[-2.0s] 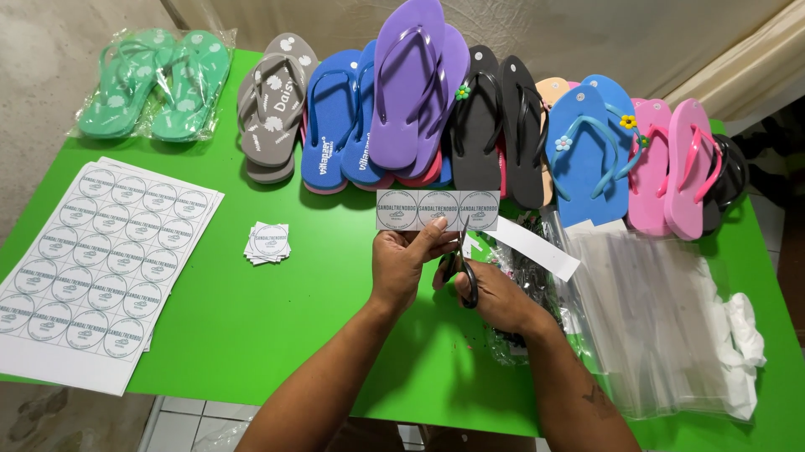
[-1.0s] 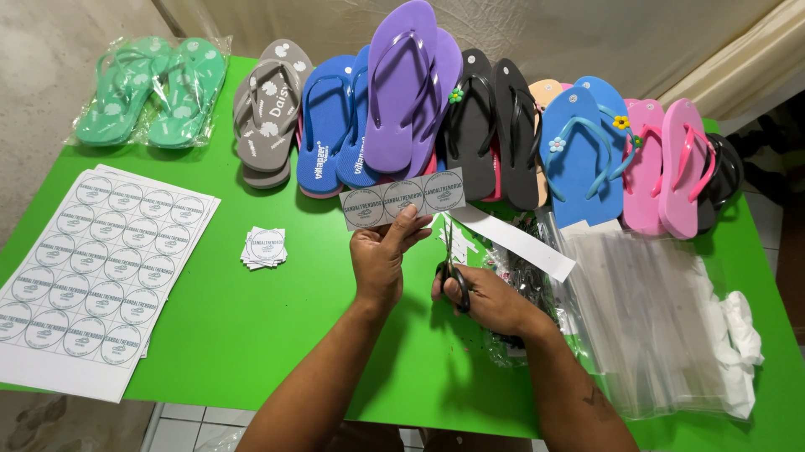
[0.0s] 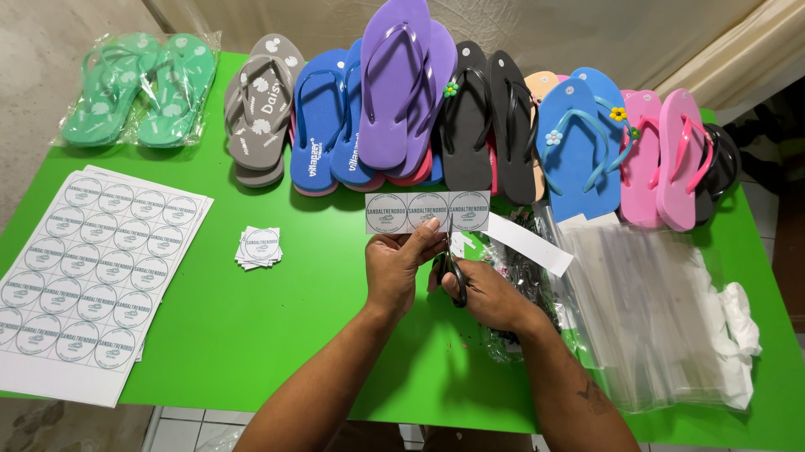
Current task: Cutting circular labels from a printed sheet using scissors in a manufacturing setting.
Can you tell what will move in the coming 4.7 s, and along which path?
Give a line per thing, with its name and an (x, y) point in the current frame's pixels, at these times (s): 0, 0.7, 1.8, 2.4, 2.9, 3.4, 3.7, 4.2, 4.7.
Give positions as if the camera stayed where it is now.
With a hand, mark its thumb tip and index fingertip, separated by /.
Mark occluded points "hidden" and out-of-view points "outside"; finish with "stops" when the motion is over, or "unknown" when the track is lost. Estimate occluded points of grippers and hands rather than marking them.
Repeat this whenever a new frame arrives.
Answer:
left hand: (439, 224)/(433, 225) (438, 224)/(433, 224) (436, 223)/(431, 222) (436, 218)/(429, 216) stops

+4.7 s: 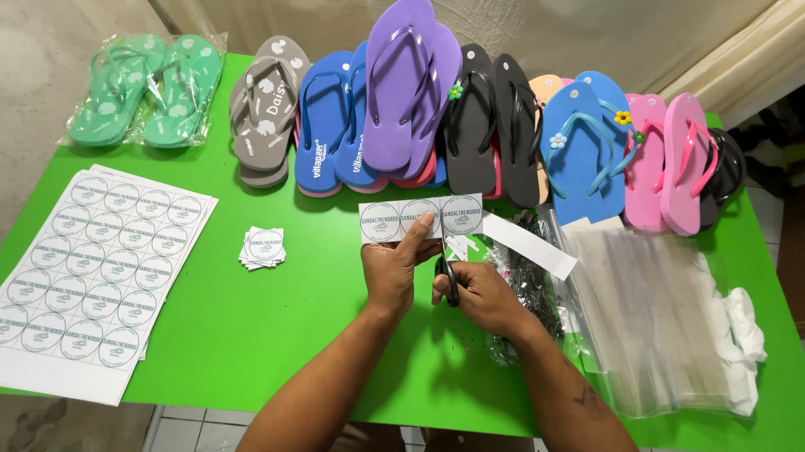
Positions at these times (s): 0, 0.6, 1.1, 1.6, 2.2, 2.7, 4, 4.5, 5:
strip of printed round labels: (420, 218) (419, 217) (419, 218) (424, 220) (421, 220) (424, 223) (424, 224) (423, 224) (401, 218)

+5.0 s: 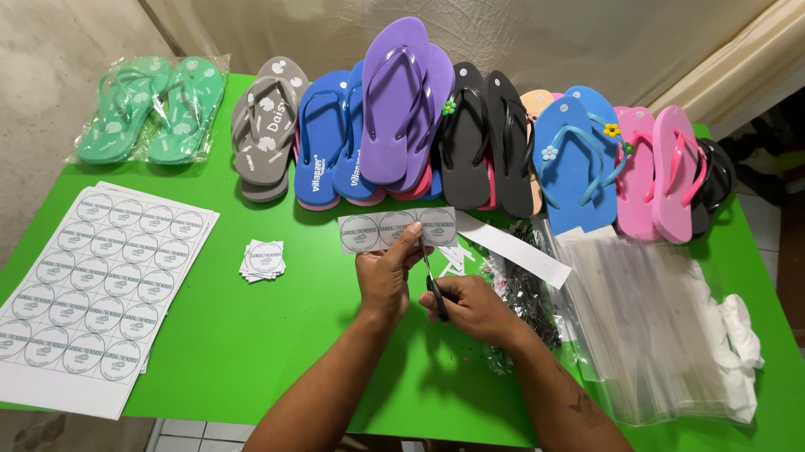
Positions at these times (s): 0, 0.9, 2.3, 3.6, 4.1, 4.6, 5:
black-handled scissors: (433, 285) (501, 256) (508, 254) (445, 289) (452, 284) stops
strip of printed round labels: (398, 230) (459, 277) (436, 238) (438, 222) (450, 232) stops
single square printed label: hidden (440, 243) (277, 258) stops
left hand: (422, 228)/(413, 224) (461, 265)/(452, 257) (402, 235)/(386, 217) (426, 229)/(422, 235) (436, 239)/(431, 246) stops
right hand: (418, 294)/(431, 316) (462, 251)/(490, 244) (470, 245)/(499, 234) (430, 292)/(426, 306) (433, 280)/(438, 312) stops

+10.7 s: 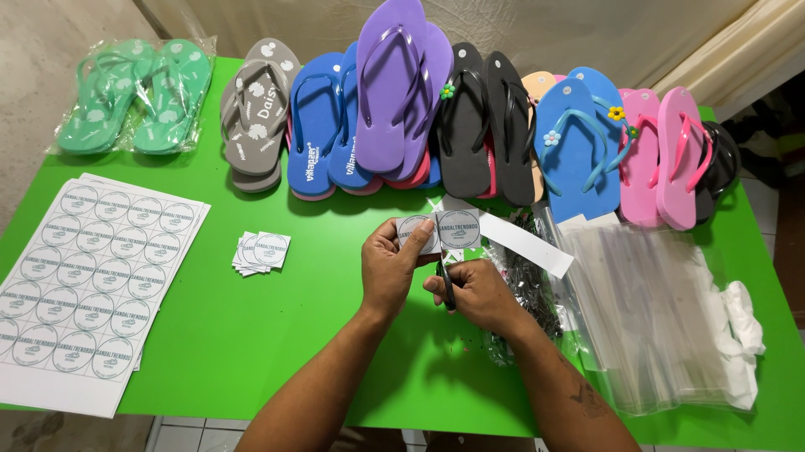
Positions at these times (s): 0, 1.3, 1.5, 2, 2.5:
black-handled scissors: (444, 274) (438, 281) (432, 290) (504, 244) (499, 242)
strip of printed round labels: (438, 231) (426, 233) (409, 221) (429, 235) (419, 237)
left hand: (431, 222)/(427, 225) (433, 228)/(417, 214) (415, 218)/(400, 205) (436, 231)/(421, 218) (432, 227)/(426, 211)
right hand: (422, 281)/(437, 307) (415, 286)/(437, 313) (414, 302)/(439, 324) (461, 239)/(487, 226) (475, 233)/(462, 244)

